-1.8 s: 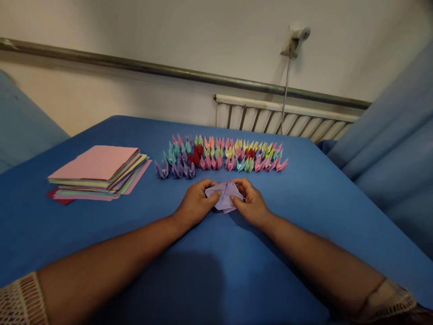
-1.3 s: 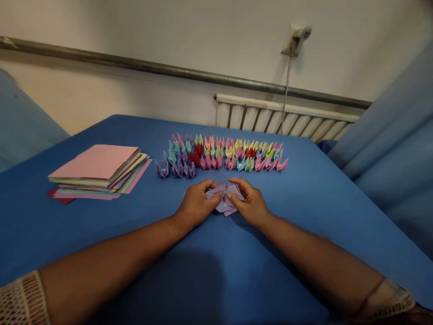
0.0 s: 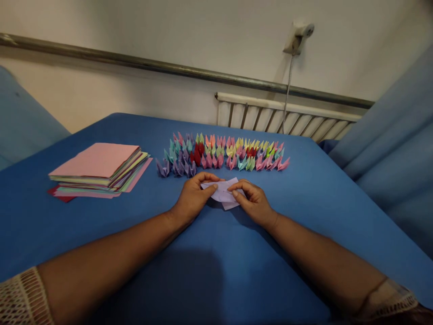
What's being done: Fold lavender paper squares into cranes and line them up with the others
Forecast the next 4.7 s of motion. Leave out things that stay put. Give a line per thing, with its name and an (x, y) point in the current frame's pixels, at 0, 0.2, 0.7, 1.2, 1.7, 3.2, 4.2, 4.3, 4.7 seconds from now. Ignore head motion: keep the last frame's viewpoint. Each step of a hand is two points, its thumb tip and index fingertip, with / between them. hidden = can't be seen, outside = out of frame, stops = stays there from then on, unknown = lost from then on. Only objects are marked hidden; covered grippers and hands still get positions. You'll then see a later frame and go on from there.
folded lavender paper: (224, 192) (224, 192) (229, 190) (232, 193) (231, 187) (224, 198) (223, 204) stops
left hand: (221, 185)/(219, 181) (221, 184)/(219, 182) (227, 189)/(225, 183) (228, 198)/(225, 200) (225, 188)/(220, 178) (232, 196)/(227, 193) (232, 202)/(227, 198) stops
right hand: (233, 194)/(229, 192) (227, 204)/(228, 190) (237, 195)/(231, 190) (238, 194)/(236, 193) (236, 192)/(237, 171) (227, 200)/(227, 196) (240, 188)/(244, 186) (240, 188)/(244, 186) (243, 183)/(245, 186)

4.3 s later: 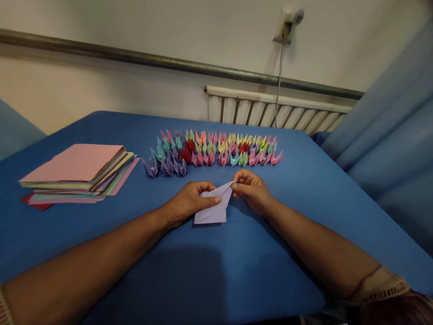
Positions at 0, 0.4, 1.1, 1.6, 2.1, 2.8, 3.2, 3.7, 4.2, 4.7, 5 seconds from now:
left hand: (224, 201)/(219, 197) (223, 201)/(219, 197) (218, 208)/(221, 200) (224, 211)/(225, 205) (222, 207)/(219, 208) (220, 206)/(218, 209) (220, 206)/(218, 207) (219, 207)/(218, 211) (211, 219)/(221, 214) (210, 230)/(220, 217) (208, 239)/(216, 218)
right hand: (231, 186)/(236, 183) (234, 181)/(237, 184) (228, 193)/(234, 195) (245, 200)/(237, 196) (243, 212)/(229, 204) (244, 211)/(229, 203) (243, 209)/(234, 199) (233, 222)/(232, 193) (232, 226)/(229, 196) (228, 219)/(230, 189) (209, 247)/(215, 204)

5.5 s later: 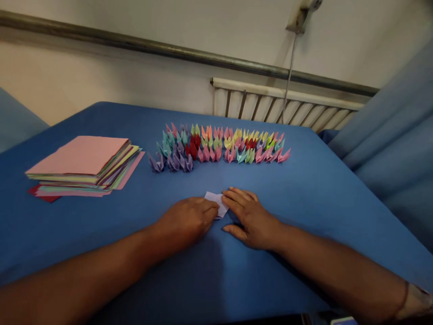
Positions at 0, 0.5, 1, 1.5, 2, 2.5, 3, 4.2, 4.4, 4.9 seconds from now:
folded lavender paper: (216, 203) (214, 204) (213, 188) (214, 187) (217, 191) (221, 191) stops
left hand: (214, 217)/(218, 216) (218, 210)/(219, 206) (211, 191)/(204, 190) (212, 195)/(207, 181) (212, 203)/(216, 179) (218, 213)/(225, 201) (223, 203)/(225, 200) (216, 202)/(221, 198) (218, 204)/(221, 197) (220, 202)/(222, 199)
right hand: (224, 228)/(221, 199) (222, 206)/(216, 203) (214, 191)/(221, 193) (218, 189)/(221, 183) (219, 190)/(220, 175) (231, 207)/(225, 195) (228, 207)/(225, 199) (238, 204)/(233, 204) (233, 198)/(230, 199) (224, 184)/(217, 181)

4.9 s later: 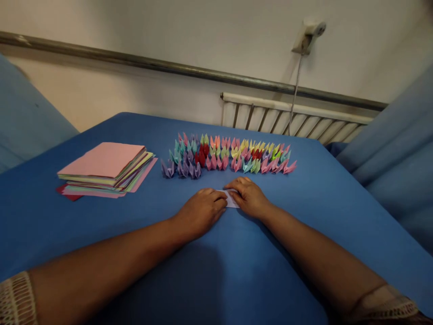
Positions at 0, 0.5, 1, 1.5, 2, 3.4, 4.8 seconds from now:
folded lavender paper: (230, 199) (230, 200) (231, 205) (229, 207) (228, 209) (231, 208) (229, 204)
left hand: (225, 209)/(227, 207) (222, 205)/(225, 206) (230, 226)/(230, 211) (227, 223)/(229, 214) (225, 215)/(228, 211) (227, 213)/(227, 215) (222, 201)/(219, 203)
right hand: (231, 192)/(224, 189) (241, 198)/(236, 196) (246, 217)/(236, 211) (236, 218)/(235, 220) (233, 211)/(234, 210) (237, 215)/(232, 205) (230, 199)/(233, 200)

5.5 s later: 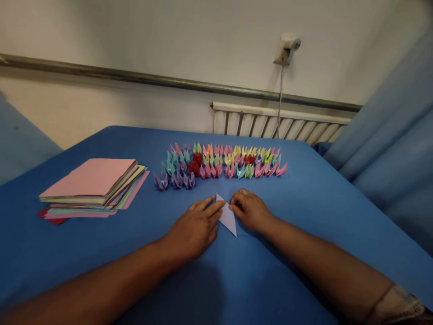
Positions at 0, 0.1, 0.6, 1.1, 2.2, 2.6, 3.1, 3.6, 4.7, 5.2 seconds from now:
folded lavender paper: (227, 215) (226, 214) (227, 214) (227, 214) (226, 212) (223, 211) (219, 193) (219, 203) (222, 199) (224, 200)
left hand: (215, 227)/(226, 215) (215, 227)/(225, 214) (217, 228)/(227, 212) (218, 227)/(227, 215) (219, 217)/(223, 218) (219, 211)/(225, 199) (219, 199)/(214, 200) (226, 211)/(224, 209) (221, 202)/(221, 213) (224, 206)/(221, 218)
right hand: (231, 206)/(233, 208) (231, 207)/(232, 207) (230, 206)/(233, 206) (231, 206)/(233, 205) (226, 211)/(231, 205) (226, 209)/(223, 203) (222, 203)/(227, 194) (222, 203)/(229, 207) (222, 205)/(226, 203) (225, 202)/(227, 204)

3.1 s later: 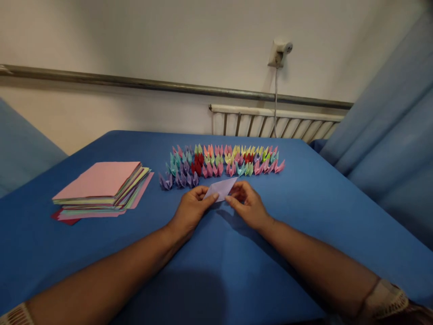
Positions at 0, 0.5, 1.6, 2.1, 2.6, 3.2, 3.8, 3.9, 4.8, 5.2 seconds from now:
folded lavender paper: (221, 190) (222, 199) (224, 195) (226, 196) (225, 203) (223, 199) stops
left hand: (221, 195)/(216, 197) (228, 206)/(226, 205) (224, 197)/(223, 208) (226, 201)/(224, 213) (226, 202)/(221, 206) (224, 202)/(219, 197) (220, 200)/(223, 193) (220, 198)/(224, 193) (223, 201)/(223, 190) (226, 205)/(225, 192)
right hand: (224, 199)/(228, 190) (224, 198)/(231, 203) (224, 200)/(228, 199) (227, 197)/(229, 200) (226, 198)/(228, 203) (228, 197)/(228, 205) (228, 195)/(226, 198) (229, 192)/(225, 199) (227, 197)/(226, 189) (229, 196)/(230, 193)

